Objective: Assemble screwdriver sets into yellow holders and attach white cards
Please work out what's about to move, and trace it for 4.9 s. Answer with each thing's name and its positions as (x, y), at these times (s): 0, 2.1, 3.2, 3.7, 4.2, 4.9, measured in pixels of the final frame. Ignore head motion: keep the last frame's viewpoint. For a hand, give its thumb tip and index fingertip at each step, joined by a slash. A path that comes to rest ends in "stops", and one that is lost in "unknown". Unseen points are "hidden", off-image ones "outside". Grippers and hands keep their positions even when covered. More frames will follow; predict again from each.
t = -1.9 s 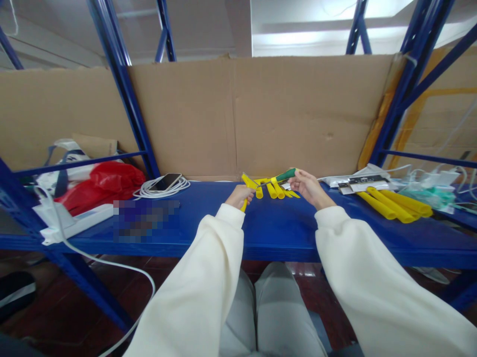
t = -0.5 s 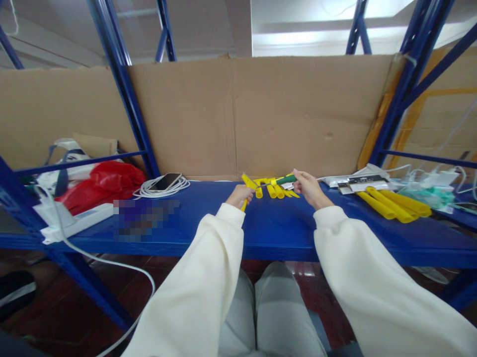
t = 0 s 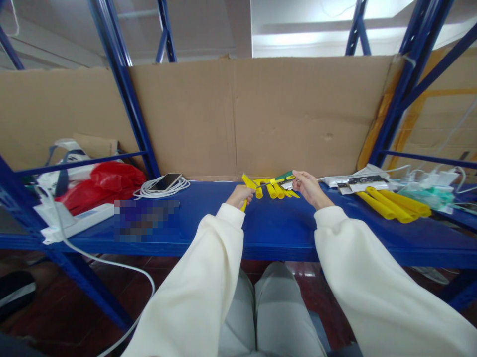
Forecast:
green and yellow screwdriver: (282, 178) (281, 181) (281, 180) (280, 179) (280, 179) (278, 187)
right hand: (290, 169)/(295, 175) (291, 170)/(297, 180) (288, 169)/(287, 173) (288, 171)/(291, 178) (287, 169)/(290, 176) (281, 180)/(285, 184)

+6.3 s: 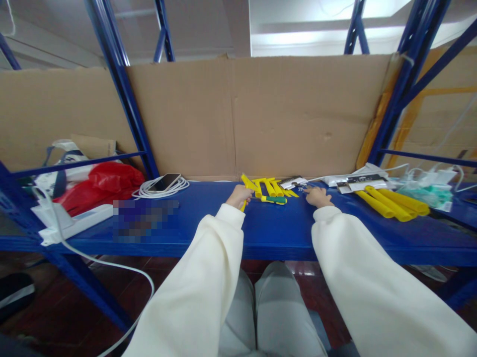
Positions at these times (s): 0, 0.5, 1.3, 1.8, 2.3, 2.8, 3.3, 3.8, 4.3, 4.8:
yellow plastic scraper holder: (247, 193) (252, 188) (259, 191) (259, 189) (259, 189) (260, 189) (263, 185) (264, 185) (264, 186) (259, 192)
left hand: (253, 192)/(254, 191) (254, 192)/(257, 193) (266, 193)/(272, 186) (265, 192)/(270, 185) (266, 193)/(271, 186) (266, 192)/(270, 184) (263, 187)/(265, 178) (261, 191)/(268, 178) (260, 194)/(271, 183) (267, 185)/(262, 170)
right hand: (308, 195)/(302, 190) (305, 195)/(303, 193) (277, 188)/(279, 189) (273, 189)/(275, 192) (273, 189)/(275, 193) (274, 187)/(277, 186) (271, 183)/(272, 189) (274, 183)/(280, 188) (274, 182)/(279, 188) (311, 193)/(306, 187)

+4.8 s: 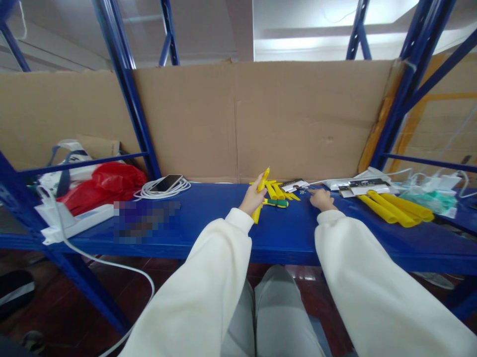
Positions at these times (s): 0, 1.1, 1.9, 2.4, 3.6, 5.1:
green and yellow screwdriver: (276, 202) (276, 202) (276, 202) (276, 202) (276, 202) (290, 180)
yellow plastic scraper holder: (260, 194) (267, 206) (267, 205) (266, 205) (266, 205) (258, 201)
left hand: (268, 188)/(264, 172) (279, 199)/(274, 183) (277, 198)/(273, 183) (278, 197)/(273, 183) (277, 197)/(276, 183) (263, 192)/(257, 182)
right hand: (312, 196)/(307, 191) (309, 196)/(308, 192) (309, 198)/(304, 196) (280, 183)/(282, 185) (277, 183)/(276, 184) (291, 169)/(296, 177)

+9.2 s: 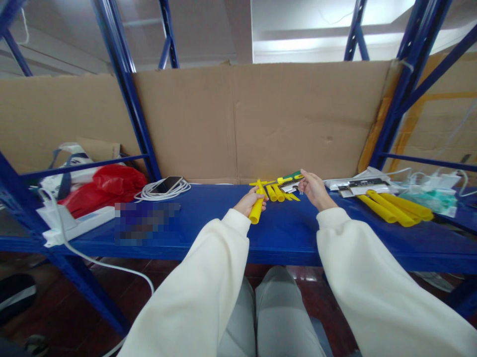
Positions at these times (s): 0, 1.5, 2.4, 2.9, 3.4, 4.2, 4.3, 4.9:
green and yellow screwdriver: (289, 178) (289, 178) (289, 179) (289, 178) (289, 179) (291, 178) (290, 177) (298, 176)
left hand: (264, 196)/(260, 186) (264, 197)/(260, 186) (264, 196)/(260, 186) (263, 196)/(260, 186) (264, 196)/(260, 186) (264, 194)/(261, 182) (265, 193)/(260, 181) (256, 191)/(247, 179)
right hand: (299, 166)/(305, 176) (299, 167)/(305, 176) (299, 165)/(304, 175) (297, 167)/(301, 173) (299, 166)/(306, 178) (300, 165)/(305, 176) (300, 165)/(305, 175) (310, 165)/(314, 173)

